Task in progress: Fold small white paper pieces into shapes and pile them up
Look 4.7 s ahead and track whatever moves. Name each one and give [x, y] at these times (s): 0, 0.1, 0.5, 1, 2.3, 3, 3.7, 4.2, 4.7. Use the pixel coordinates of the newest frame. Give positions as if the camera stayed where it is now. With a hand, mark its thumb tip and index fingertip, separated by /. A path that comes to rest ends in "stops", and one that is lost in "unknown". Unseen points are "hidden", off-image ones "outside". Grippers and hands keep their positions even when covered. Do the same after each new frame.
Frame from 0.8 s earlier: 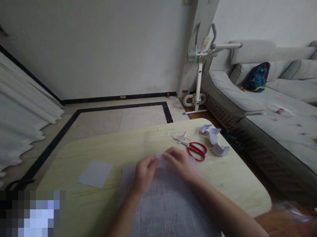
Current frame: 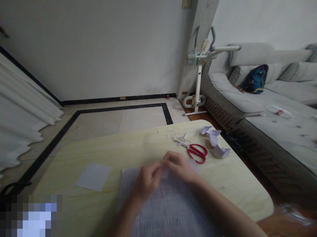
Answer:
small folded white paper: [164, 171] [164, 172] [165, 171] [164, 168] [161, 161] [164, 164] [161, 164] stops
left hand: [164, 167]/[164, 175] [163, 167]/[162, 176] [159, 166]/[156, 176] [160, 162]/[160, 166] [159, 160]/[161, 163] [162, 163]/[164, 167] [159, 160]/[160, 162] [161, 161]/[161, 162] [158, 159]/[158, 160]
right hand: [163, 162]/[164, 165] [164, 161]/[165, 165] [167, 160]/[169, 165] [165, 160]/[169, 165] [163, 159]/[168, 165] [166, 158]/[172, 166] [163, 160]/[168, 167] [165, 156]/[165, 159] [163, 160]/[165, 162]

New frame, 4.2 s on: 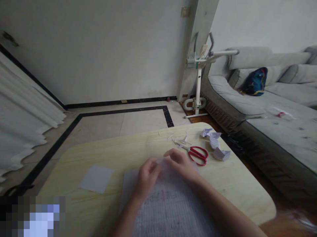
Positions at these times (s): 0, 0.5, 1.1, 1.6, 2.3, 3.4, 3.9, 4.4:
left hand: [162, 164]/[162, 164] [159, 162]/[159, 163] [158, 161]/[159, 162] [160, 162]/[162, 165] [158, 161]/[160, 166] [158, 163]/[161, 165] [156, 160]/[160, 162] [162, 161]/[163, 155]
right hand: [166, 158]/[167, 161] [164, 162]/[166, 164] [164, 161]/[164, 159] [166, 159]/[166, 160] [166, 161]/[162, 156] [165, 162]/[163, 163] [164, 165]/[159, 162] [169, 168]/[158, 157]

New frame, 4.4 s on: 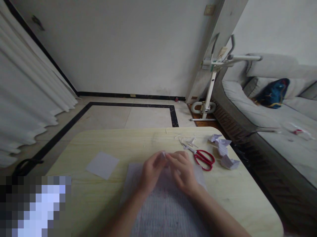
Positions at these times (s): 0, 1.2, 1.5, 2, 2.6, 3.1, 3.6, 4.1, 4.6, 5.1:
small folded white paper: [164, 157] [164, 162] [165, 161] [168, 161] [169, 164] stops
left hand: [167, 158]/[168, 154] [170, 164]/[170, 164] [169, 162]/[170, 163] [166, 161]/[168, 165] [167, 162]/[168, 167] [165, 162]/[167, 166] stops
right hand: [173, 167]/[164, 154] [170, 157]/[170, 160] [169, 158]/[168, 161] [169, 158]/[169, 161] [170, 158]/[170, 163] [170, 159]/[170, 163] [170, 158]/[172, 164] [170, 158]/[172, 164] [170, 158]/[172, 163] [171, 158]/[174, 165]

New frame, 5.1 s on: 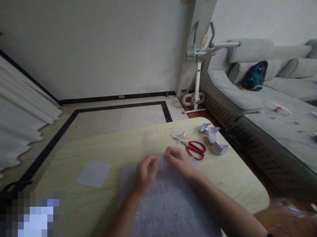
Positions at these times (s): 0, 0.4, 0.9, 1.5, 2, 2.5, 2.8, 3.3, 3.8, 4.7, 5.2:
small folded white paper: [162, 162] [162, 161] [161, 160] [160, 159] [162, 160] [164, 166] [165, 167] [162, 160] [161, 155] stops
left hand: [159, 160]/[160, 164] [159, 160]/[159, 165] [157, 159]/[158, 166] [156, 159]/[156, 166] [157, 159]/[158, 168] [161, 162]/[161, 171] [161, 163]/[161, 171] [158, 160]/[160, 153] [160, 161]/[162, 153] [157, 157]/[161, 152] [159, 158]/[163, 153]
right hand: [164, 155]/[168, 160] [162, 157]/[166, 163] [160, 159]/[161, 165] [159, 162]/[160, 168] [161, 160]/[162, 168] [164, 157]/[168, 164] [165, 156]/[169, 165] [163, 153]/[168, 161] [162, 157]/[163, 161] [164, 153]/[162, 153] [164, 154]/[164, 155]

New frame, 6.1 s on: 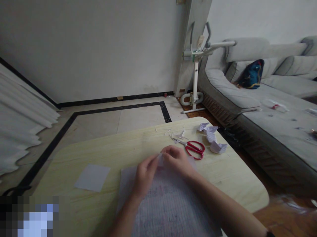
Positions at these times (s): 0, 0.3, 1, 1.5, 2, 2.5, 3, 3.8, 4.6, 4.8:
left hand: [158, 159]/[162, 155] [159, 158]/[162, 154] [159, 158]/[162, 156] [159, 159]/[162, 157] [159, 159]/[162, 159] [159, 159]/[162, 157] [160, 160]/[163, 158] [161, 161]/[164, 159] stops

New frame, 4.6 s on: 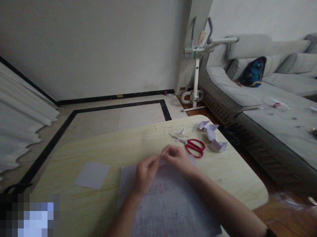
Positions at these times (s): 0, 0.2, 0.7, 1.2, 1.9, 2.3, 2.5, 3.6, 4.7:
small folded white paper: [162, 158] [162, 157] [163, 156] [163, 153] [160, 156] [155, 156] [156, 156] [160, 161] [158, 160]
left hand: [160, 159]/[164, 158] [160, 159]/[164, 159] [159, 160]/[161, 163] [160, 160]/[162, 163] [156, 158]/[158, 163] [153, 155]/[154, 160] [153, 155]/[154, 160] [156, 157]/[157, 165] [155, 155]/[158, 156]
right hand: [161, 155]/[163, 157] [160, 156]/[160, 157] [161, 154]/[162, 155] [161, 154]/[161, 157] [161, 154]/[164, 160] [162, 159]/[159, 149] [159, 165]/[157, 149] [162, 155]/[159, 154] [161, 153]/[158, 156]

